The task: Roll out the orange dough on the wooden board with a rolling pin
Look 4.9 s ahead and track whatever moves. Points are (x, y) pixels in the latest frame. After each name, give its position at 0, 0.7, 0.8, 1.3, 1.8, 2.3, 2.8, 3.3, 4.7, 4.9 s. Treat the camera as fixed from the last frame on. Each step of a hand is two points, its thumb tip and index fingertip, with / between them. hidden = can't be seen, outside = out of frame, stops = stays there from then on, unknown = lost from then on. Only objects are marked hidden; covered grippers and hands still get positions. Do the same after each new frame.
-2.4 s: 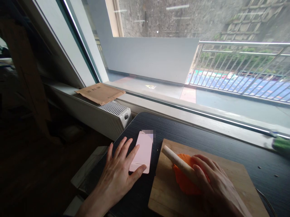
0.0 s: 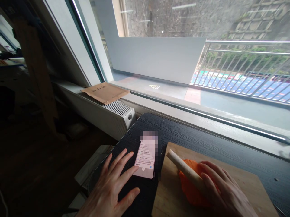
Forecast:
wooden rolling pin: (197, 180) (197, 181) (197, 182) (197, 179) (195, 177) (196, 178) (197, 179) (205, 174) (203, 170) (210, 174)
smartphone with lit screen: (146, 157) (146, 157) (146, 157) (148, 156) (144, 156) (143, 155) (141, 157) stops
left hand: (133, 187)/(139, 166) (135, 180)/(141, 164) (136, 183)/(143, 168) (149, 168)/(139, 146) (138, 174)/(134, 152) (139, 182)/(135, 161) (138, 171)/(130, 148) (148, 186)/(146, 165) (200, 149)/(195, 139) (179, 159)/(181, 148)
right hand: (204, 177)/(197, 169) (205, 177)/(196, 170) (205, 178)/(196, 170) (203, 176)/(196, 170) (203, 174)/(194, 171) (202, 174)/(195, 174) (204, 173)/(196, 174) (215, 168)/(208, 164) (213, 171)/(207, 163) (208, 180)/(200, 170)

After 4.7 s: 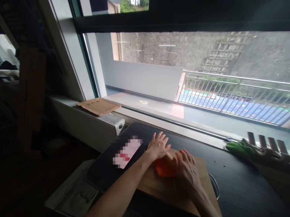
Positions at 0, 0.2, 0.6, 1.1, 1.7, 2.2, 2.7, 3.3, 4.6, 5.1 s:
wooden rolling pin: (172, 159) (175, 159) (174, 158) (174, 156) (176, 156) (185, 156) (174, 170) (173, 166) (174, 159) (172, 166)
orange dough: (166, 166) (166, 166) (166, 164) (166, 163) (167, 166) (168, 167) (164, 173) (166, 174) (168, 174) (167, 180)
left hand: (170, 144)/(168, 139) (155, 150)/(157, 144) (156, 158)/(159, 152) (155, 159)/(159, 153) (166, 154)/(165, 153) (163, 156)/(161, 150) (159, 165)/(156, 153) (159, 165)/(156, 153) (159, 166)/(160, 158) (158, 171)/(163, 168)
right hand: (177, 157)/(176, 154) (173, 162)/(170, 158) (172, 150)/(171, 153) (167, 146)/(168, 145) (173, 149)/(173, 152) (182, 159)/(180, 156) (168, 152)/(167, 149) (168, 150)/(168, 146) (171, 152)/(170, 152) (168, 155)/(169, 149)

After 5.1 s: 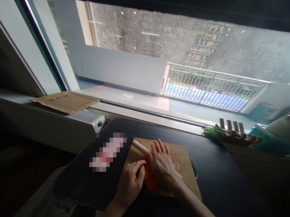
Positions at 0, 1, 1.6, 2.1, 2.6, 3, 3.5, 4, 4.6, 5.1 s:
wooden rolling pin: (157, 160) (160, 149) (158, 156) (158, 157) (159, 154) (159, 152) (159, 155) (162, 153) (156, 156) (155, 157)
orange dough: (152, 175) (152, 164) (153, 166) (156, 168) (158, 167) (158, 168) (158, 172) (163, 172) (149, 163) (147, 165)
left hand: (142, 168)/(148, 163) (142, 171)/(149, 167) (144, 174)/(153, 170) (150, 175)/(155, 172) (152, 177)/(152, 169) (151, 177)/(151, 168) (150, 166)/(148, 161) (156, 169)/(155, 160) (142, 164)/(145, 163) (140, 168)/(144, 166)
right hand: (153, 149)/(153, 144) (158, 156)/(155, 153) (156, 145)/(155, 142) (155, 144)/(153, 145) (157, 143)/(156, 142) (159, 141)/(159, 139) (158, 144)/(159, 140) (164, 155)/(161, 152) (157, 155)/(155, 157) (151, 145)/(151, 141)

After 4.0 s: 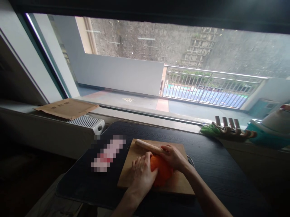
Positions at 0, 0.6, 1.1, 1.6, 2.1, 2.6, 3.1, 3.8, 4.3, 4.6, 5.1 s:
wooden rolling pin: (160, 152) (154, 154) (153, 156) (151, 163) (149, 163) (150, 153) (149, 159) (149, 154) (148, 159) (150, 153) (148, 156)
orange dough: (160, 169) (147, 162) (145, 164) (148, 162) stops
left hand: (153, 168)/(153, 159) (140, 163)/(143, 162) (138, 167)/(142, 165) (139, 159)/(142, 154) (140, 161)/(141, 146) (140, 156)/(140, 145) (141, 160)/(141, 148) (143, 157)/(141, 146) (142, 159)/(142, 147) (143, 153)/(141, 144) (142, 157)/(141, 145)
right hand: (161, 154)/(159, 151) (154, 154)/(153, 156) (149, 145)/(149, 141) (162, 153)/(160, 149) (161, 154)/(157, 151) (160, 150)/(159, 146) (158, 157)/(157, 150) (159, 152)/(159, 147) (158, 155)/(157, 149) (159, 150)/(159, 145) (158, 151)/(157, 146)

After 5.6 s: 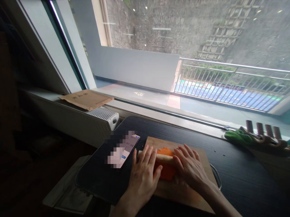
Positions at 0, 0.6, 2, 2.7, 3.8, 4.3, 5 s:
wooden rolling pin: (164, 159) (166, 153) (167, 156) (169, 159) stops
left hand: (159, 160)/(158, 145) (161, 154)/(158, 142) (123, 170)/(126, 154) (116, 167)/(112, 152) (126, 169)/(128, 156) (129, 170)/(131, 157) (129, 170)/(131, 156)

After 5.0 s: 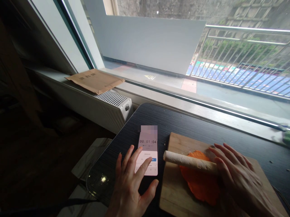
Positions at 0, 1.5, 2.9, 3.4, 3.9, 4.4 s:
wooden rolling pin: (200, 165) (200, 164) (197, 159) (196, 162) stops
left hand: (150, 176)/(152, 159) (149, 177)/(152, 160) (140, 161)/(140, 148) (151, 145)/(151, 134) (152, 145)/(150, 133) (144, 155)/(144, 140)
right hand: (218, 163)/(208, 154) (219, 162)/(208, 153) (216, 158)/(206, 151) (216, 161)/(207, 151) stops

